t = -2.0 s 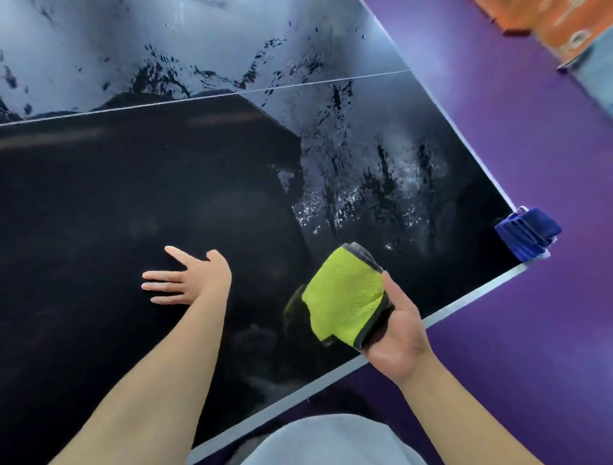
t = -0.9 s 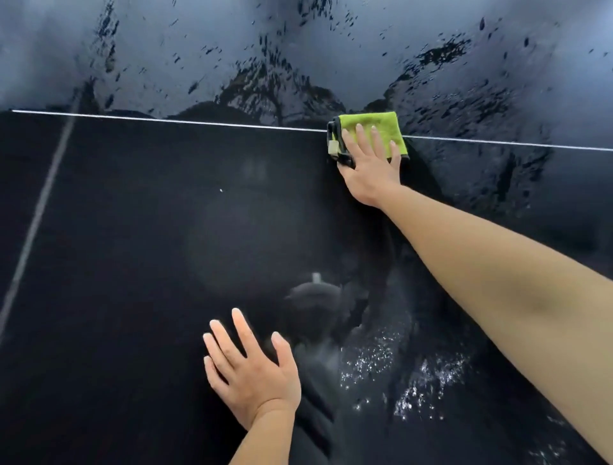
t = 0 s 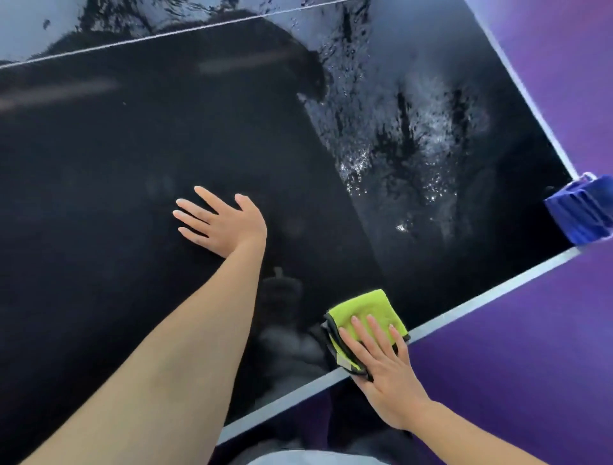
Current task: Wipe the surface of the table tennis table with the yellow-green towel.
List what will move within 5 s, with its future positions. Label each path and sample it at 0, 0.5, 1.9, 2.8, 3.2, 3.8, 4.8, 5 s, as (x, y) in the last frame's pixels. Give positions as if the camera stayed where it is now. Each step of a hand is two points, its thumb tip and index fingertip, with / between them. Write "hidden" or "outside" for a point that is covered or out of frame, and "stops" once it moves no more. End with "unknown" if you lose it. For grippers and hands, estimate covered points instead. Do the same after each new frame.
yellow-green towel: (365, 329) (426, 315) (345, 145) (452, 307) (486, 112) (339, 16) (443, 256) (460, 305)
left hand: (236, 199)/(197, 193) (281, 212)/(262, 187) (281, 178)/(249, 165) (318, 186)/(294, 160) (330, 160)/(301, 148) (329, 167)/(296, 157) (329, 162)/(299, 150) (334, 167)/(302, 151)
right hand: (352, 370)/(340, 328) (466, 299)/(428, 285) (342, 180)/(325, 148) (467, 290)/(451, 286) (481, 111)/(469, 107) (319, 31)/(316, 9) (433, 285)/(417, 250) (452, 330)/(434, 304)

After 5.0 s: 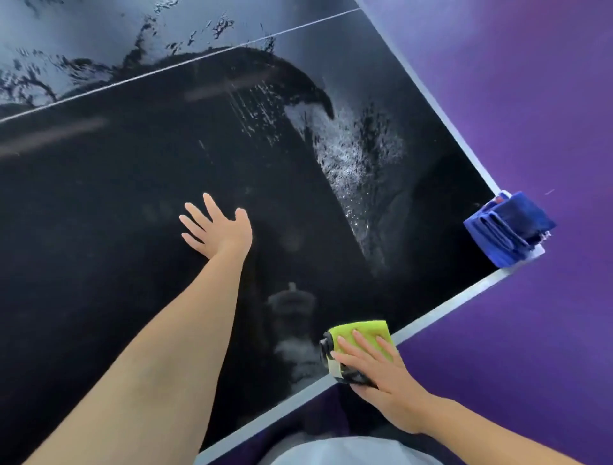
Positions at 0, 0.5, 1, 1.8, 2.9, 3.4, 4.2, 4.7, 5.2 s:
yellow-green towel: (358, 349) (392, 221) (340, 64) (315, 136) (418, 302) (430, 115) (319, 62) (405, 193) (374, 16)
left hand: (236, 211)/(203, 198) (274, 192)/(242, 182) (274, 190)/(241, 185) (273, 189)/(239, 184) (288, 184)/(257, 172) (321, 158)/(304, 142) (319, 162)/(300, 146) stops
right hand: (351, 377)/(330, 351) (403, 206)/(386, 201) (328, 82)/(323, 70) (318, 163)/(296, 144) (415, 296)/(407, 301) (413, 130)/(412, 115) (318, 79)/(304, 65) (407, 187)/(397, 198) (371, 3)/(367, 12)

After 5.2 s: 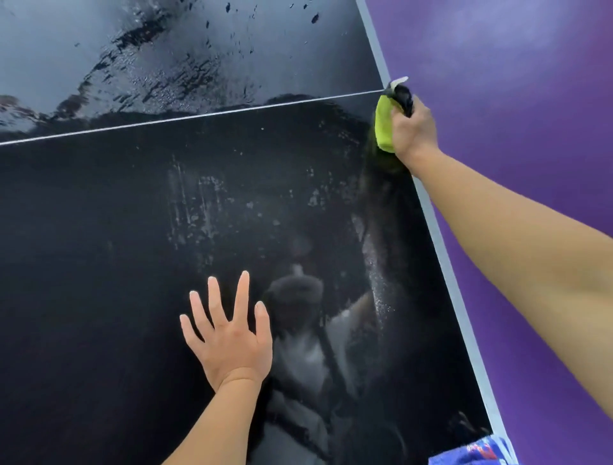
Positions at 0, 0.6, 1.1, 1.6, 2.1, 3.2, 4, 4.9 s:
yellow-green towel: (390, 118) (355, 181) (350, 333) outside outside outside outside (400, 53)
left hand: (257, 308)/(239, 277) (256, 307)/(239, 277) (256, 306)/(240, 276) (220, 452)/(226, 412) outside outside outside/(598, 236) (394, 265)/(350, 283)
right hand: (388, 105)/(383, 109) (360, 185)/(347, 163) (348, 331)/(338, 311) outside outside outside outside (407, 47)/(366, 44)

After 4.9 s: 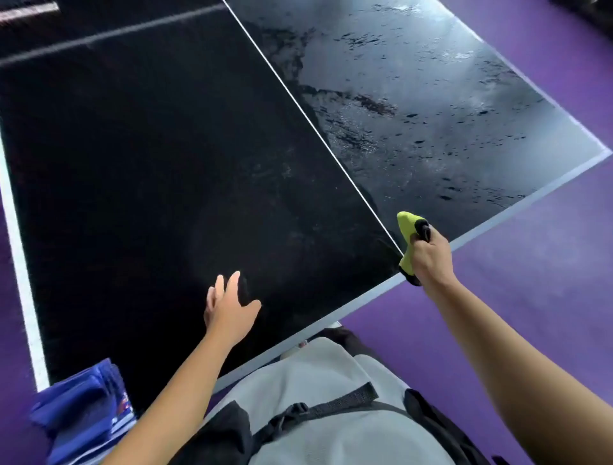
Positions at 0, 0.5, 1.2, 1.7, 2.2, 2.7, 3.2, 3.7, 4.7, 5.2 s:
yellow-green towel: (412, 245) (300, 237) (300, 252) (178, 347) (293, 310) (396, 268) (516, 214) (487, 242) (416, 212) (522, 167)
left hand: (255, 299)/(236, 271) (246, 347)/(210, 340) (255, 392)/(218, 369) outside (224, 407)/(214, 379) (328, 341)/(315, 316) (420, 297)/(411, 276) (510, 221)/(474, 220) (437, 220)/(420, 200) (542, 179)/(527, 159)
right hand: (416, 247)/(405, 219) (292, 267)/(280, 240) (296, 279)/(280, 259) (179, 387)/(157, 369) (293, 341)/(274, 317) (387, 292)/(374, 270) (508, 225)/(495, 218) (495, 207)/(465, 227) (532, 218)/(534, 206) outside

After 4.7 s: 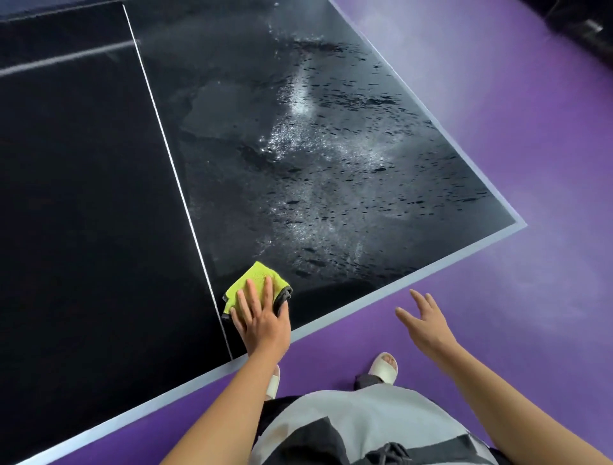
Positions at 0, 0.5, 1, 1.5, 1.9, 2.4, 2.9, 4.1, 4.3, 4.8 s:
yellow-green towel: (256, 290) (406, 239) (519, 204) (543, 153) (562, 138) (542, 148) (407, 150) (291, 245) (350, 229) (448, 198)
left hand: (283, 301)/(263, 277) (429, 255)/(415, 228) (543, 216)/(532, 199) (539, 144)/(543, 155) (560, 127)/(559, 132) (526, 142)/(505, 148) (402, 238)/(383, 259) (401, 243)/(388, 263) (402, 241)/(387, 262) (468, 246)/(452, 256)
right hand: (396, 308)/(411, 289) (524, 286)/(531, 271) (583, 199)/(584, 188) (555, 137)/(542, 135) (567, 133)/(527, 140) (552, 140)/(541, 159) (398, 151)/(397, 162) (315, 252)/(293, 267) (374, 235)/(354, 249) (469, 206)/(451, 215)

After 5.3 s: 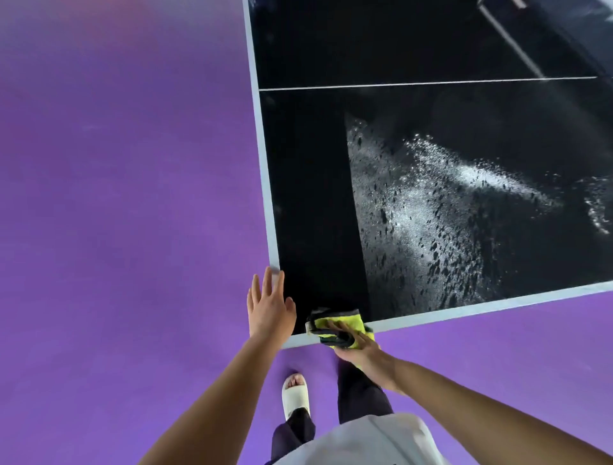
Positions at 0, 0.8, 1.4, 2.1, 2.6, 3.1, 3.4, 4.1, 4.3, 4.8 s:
yellow-green towel: (340, 329) (438, 146) (356, 91) (365, 231) (380, 327) (473, 298) (463, 242) (434, 152) (429, 82) (396, 96)
left hand: (284, 295)/(277, 268) (341, 198)/(331, 179) (339, 195)/(332, 181) (318, 235)/(314, 218) (322, 329)/(320, 293) (444, 282)/(441, 285) (474, 251)/(466, 244) (392, 165)/(377, 153) (381, 189)/(368, 173) (378, 191)/(367, 174)
right hand: (328, 349)/(326, 324) (437, 124)/(431, 140) (343, 103)/(341, 91) (357, 254)/(347, 228) (368, 346)/(361, 325) (499, 277)/(465, 274) (492, 239)/(486, 231) (433, 141)/(433, 143) (438, 96)/(431, 89) (386, 109)/(382, 96)

